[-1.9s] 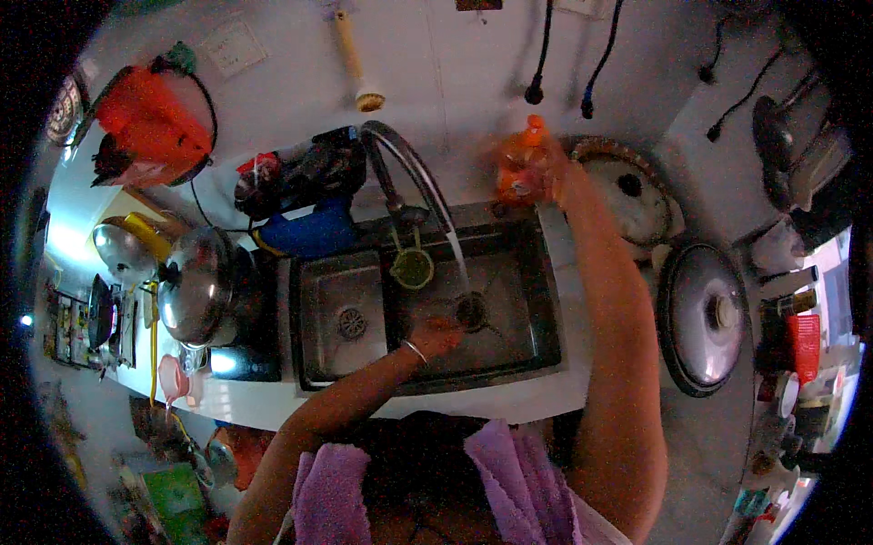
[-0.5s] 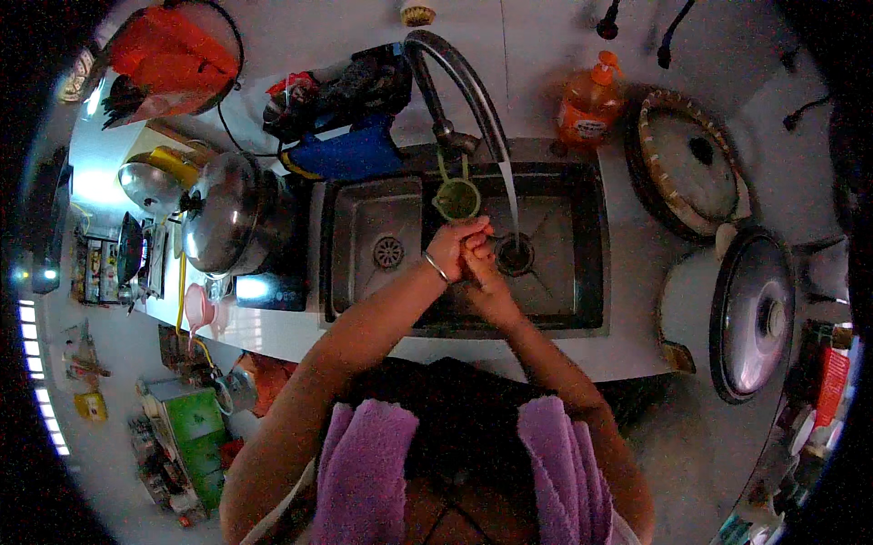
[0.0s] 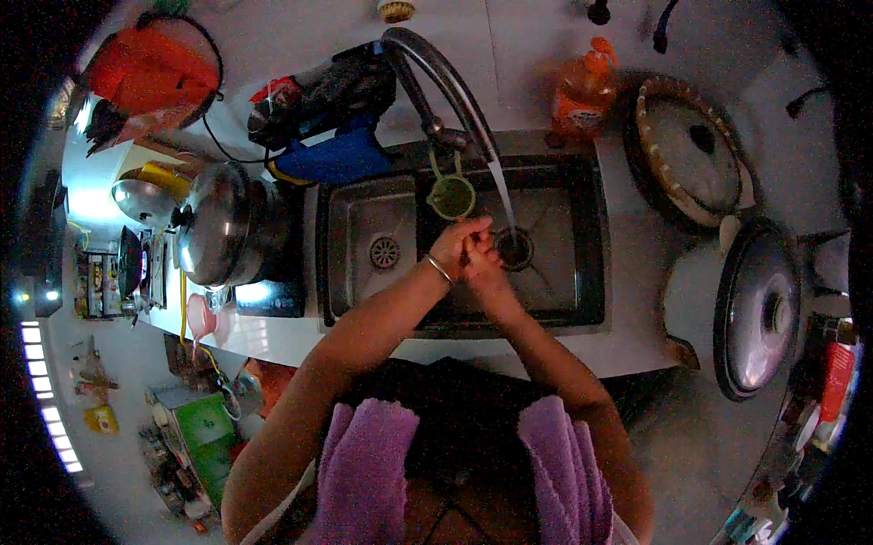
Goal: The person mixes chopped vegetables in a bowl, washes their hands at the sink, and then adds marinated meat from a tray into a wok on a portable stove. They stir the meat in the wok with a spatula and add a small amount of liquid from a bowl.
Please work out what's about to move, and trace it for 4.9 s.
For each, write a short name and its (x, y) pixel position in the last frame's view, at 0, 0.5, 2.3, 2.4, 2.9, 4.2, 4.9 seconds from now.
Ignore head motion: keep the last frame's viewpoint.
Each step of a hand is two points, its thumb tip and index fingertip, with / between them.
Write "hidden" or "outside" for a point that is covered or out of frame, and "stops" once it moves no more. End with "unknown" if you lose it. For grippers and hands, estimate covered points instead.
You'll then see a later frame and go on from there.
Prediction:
left hand: (481, 220)/(481, 232) (503, 222)/(507, 212) (528, 235)/(527, 236) (526, 238)/(525, 239) (513, 229)/(531, 232) (504, 274)/(506, 254) (381, 285)/(386, 274)
right hand: (456, 271)/(461, 237) (515, 220)/(483, 214) (496, 237)/(489, 240) (497, 240)/(493, 239) (529, 202)/(512, 194) (524, 247)/(513, 233) (429, 267)/(430, 257)

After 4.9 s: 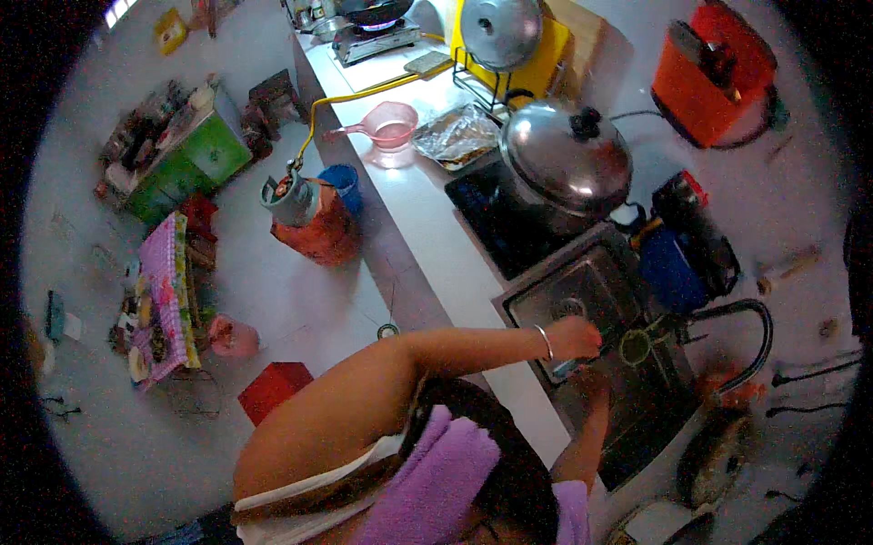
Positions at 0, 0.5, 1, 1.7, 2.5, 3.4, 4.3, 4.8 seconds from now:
rectangular metal tray: (457, 138) (457, 138) (458, 130) (447, 128) (292, 148) (205, 136) (237, 61) (270, 32)
clear plastic wrap: (457, 135) (457, 135) (464, 128) (458, 92) (459, 113) (390, 95) stops
marinated meat slices: hidden hidden hidden (460, 147) (323, 169) (217, 153) (242, 75) (274, 42)
left hand: (594, 352)/(594, 346) (443, 191)/(439, 193) (446, 175)/(442, 183) (430, 157)/(430, 159) (279, 177)/(288, 174) (186, 174)/(186, 173) (212, 88)/(222, 85) (246, 51)/(253, 50)
right hand: (586, 362)/(587, 355) (508, 252)/(512, 247) (456, 136)/(460, 138) (479, 62)/(479, 63) (535, 62)/(535, 73) (449, 55)/(458, 54) (318, 35)/(320, 45) (323, 16)/(321, 19)

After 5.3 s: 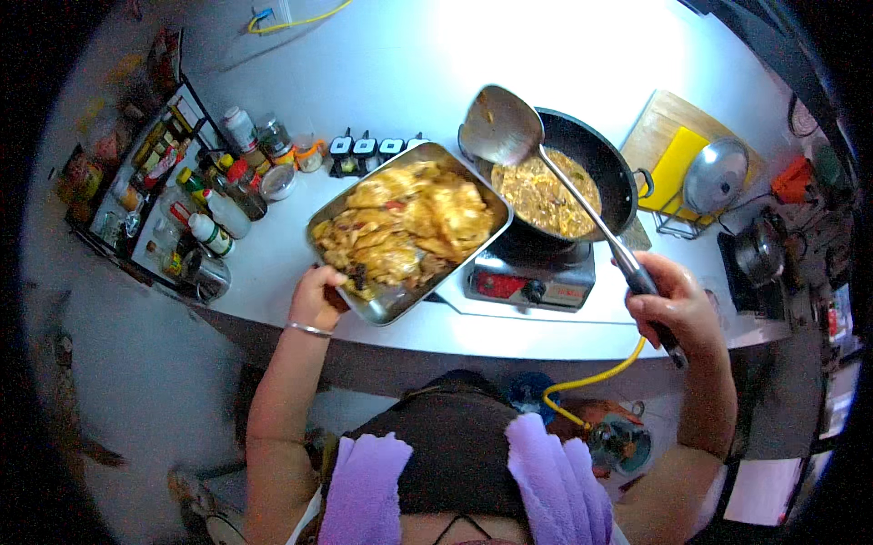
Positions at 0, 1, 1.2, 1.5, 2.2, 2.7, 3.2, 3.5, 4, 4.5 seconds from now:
rectangular metal tray: (409, 232) (475, 171) (477, 166) (477, 157) (476, 145) (479, 147) (473, 136) (478, 144) stops
metal spatula with black handle: (573, 191) (555, 224) (558, 213) (554, 210) (536, 225) (525, 205) (551, 244) (534, 209) (530, 214) (525, 211)
marinated meat slices: (409, 225) (475, 167) (479, 165) (480, 154) (466, 156) (470, 163) (470, 136) (466, 158) (466, 155) (471, 161)
left hand: (337, 277)/(350, 249) (416, 159)/(432, 133) (426, 151)/(446, 123) (428, 137)/(449, 111) (428, 128)/(437, 102) (431, 132)/(440, 100) (428, 124)/(431, 95) stops
right hand: (631, 305)/(620, 267) (561, 296)/(571, 283) (566, 292)/(582, 261) (561, 290)/(573, 259) (572, 310)/(572, 267) (563, 268)/(559, 233) (582, 298)/(577, 266) (575, 283)/(571, 244) (569, 280)/(563, 246) (561, 275)/(553, 241)

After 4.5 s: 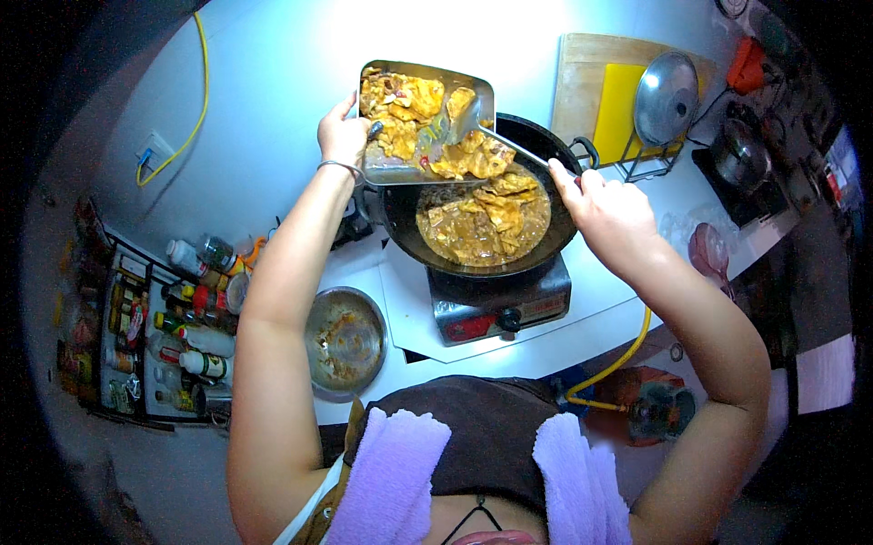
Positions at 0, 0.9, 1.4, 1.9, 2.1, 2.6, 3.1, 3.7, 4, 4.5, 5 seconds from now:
rectangular metal tray: (426, 124) (408, 125) (410, 125) (410, 126) (413, 126) (409, 126) (410, 127) (417, 126) (422, 128) (429, 123) (434, 125)
metal spatula with black handle: (513, 146) (590, 218) (584, 205) (611, 149) (593, 148) (573, 190) (588, 190) (580, 148) (532, 128) (524, 154) (515, 157)
marinated meat slices: (426, 125) (399, 126) (398, 125) (400, 126) (400, 125) (396, 126) (397, 125) (405, 122) (408, 124) (411, 120) (412, 118)
left hand: (369, 123)/(356, 93) (355, 136)/(347, 113) (353, 138)/(346, 116) (355, 142)/(349, 115) (357, 143)/(351, 115) (353, 147)/(349, 120) (354, 145)/(350, 117) (364, 139)/(354, 108) (363, 139)/(351, 105) (362, 133)/(363, 99) (368, 133)/(373, 102)
right hand: (590, 202)/(561, 166) (660, 236)/(631, 220) (646, 233)/(627, 220) (653, 163)/(654, 162) (635, 153)/(636, 152) (613, 197)/(604, 195) (638, 205)/(621, 198) (653, 201)/(628, 161) (592, 182)/(575, 166) (579, 203)/(557, 185) (565, 211)/(547, 190)

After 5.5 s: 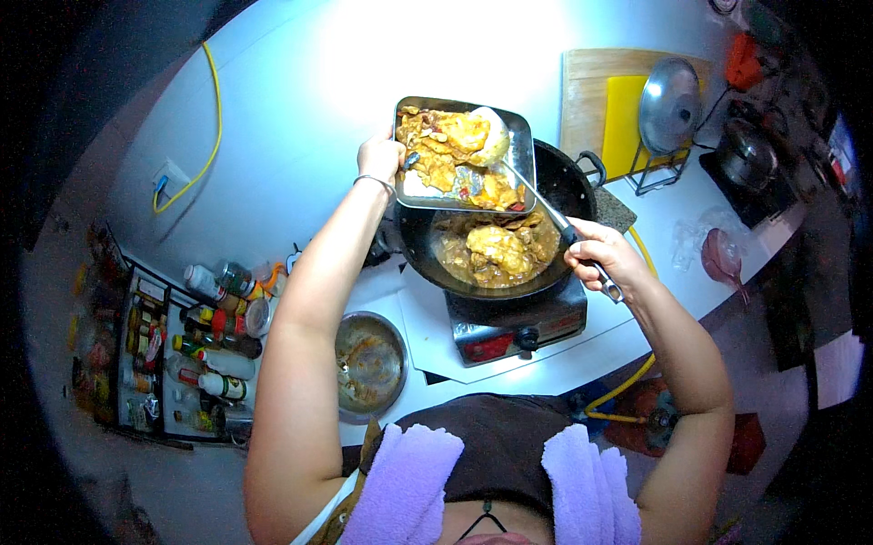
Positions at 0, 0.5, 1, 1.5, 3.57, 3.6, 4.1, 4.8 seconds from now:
rectangular metal tray: (465, 155) (458, 143) (474, 145) (412, 122) (269, 325) (266, 338) (295, 425) (301, 405)
metal spatula with black handle: (532, 191) (523, 210) (503, 177) (548, 210) (530, 198) (527, 194) (568, 203) (570, 227)
marinated meat slices: (450, 150) (445, 150) (463, 136) (499, 235) (482, 237) (481, 235) (482, 234) (497, 228)
left hand: (403, 153)/(404, 126) (404, 145)/(393, 113) (417, 145)/(413, 112) (361, 129)/(347, 94) (255, 377)/(252, 378) (255, 389)/(252, 391) (306, 466)/(306, 468) (283, 463)/(281, 463)
right hand: (576, 250)/(556, 224) (574, 271)/(555, 243) (554, 224)/(535, 212) (599, 282)/(590, 237) (632, 247)/(592, 210) (624, 240)/(585, 204) (659, 241)/(618, 207) (644, 266)/(610, 240)

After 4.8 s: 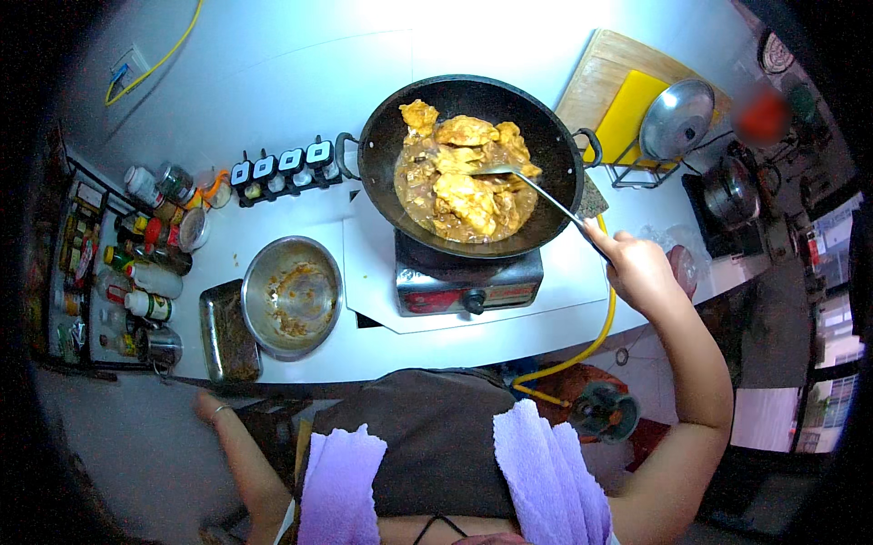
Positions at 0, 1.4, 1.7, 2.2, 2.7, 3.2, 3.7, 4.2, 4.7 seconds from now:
metal spatula with black handle: (548, 196) (501, 163) (536, 160) (416, 160) (486, 140) (558, 248) (487, 207) (499, 192) (522, 209)
marinated meat slices: (467, 174) (464, 181) (465, 188) (456, 196) (454, 187) (429, 181) (455, 162) (464, 159) (470, 175)
left hand: (204, 390)/(202, 390) (272, 360)/(274, 354) (275, 339)/(277, 333) (350, 146)/(347, 138) (357, 151)/(352, 147) (356, 146)/(349, 148) stops
right hand: (618, 264)/(589, 225) (561, 214)/(537, 182) (617, 218)/(578, 186) (459, 152)/(457, 145) (551, 141)/(556, 130) (668, 332)/(637, 260) (552, 268)/(532, 220) (561, 251)/(537, 205) (594, 273)/(569, 224)

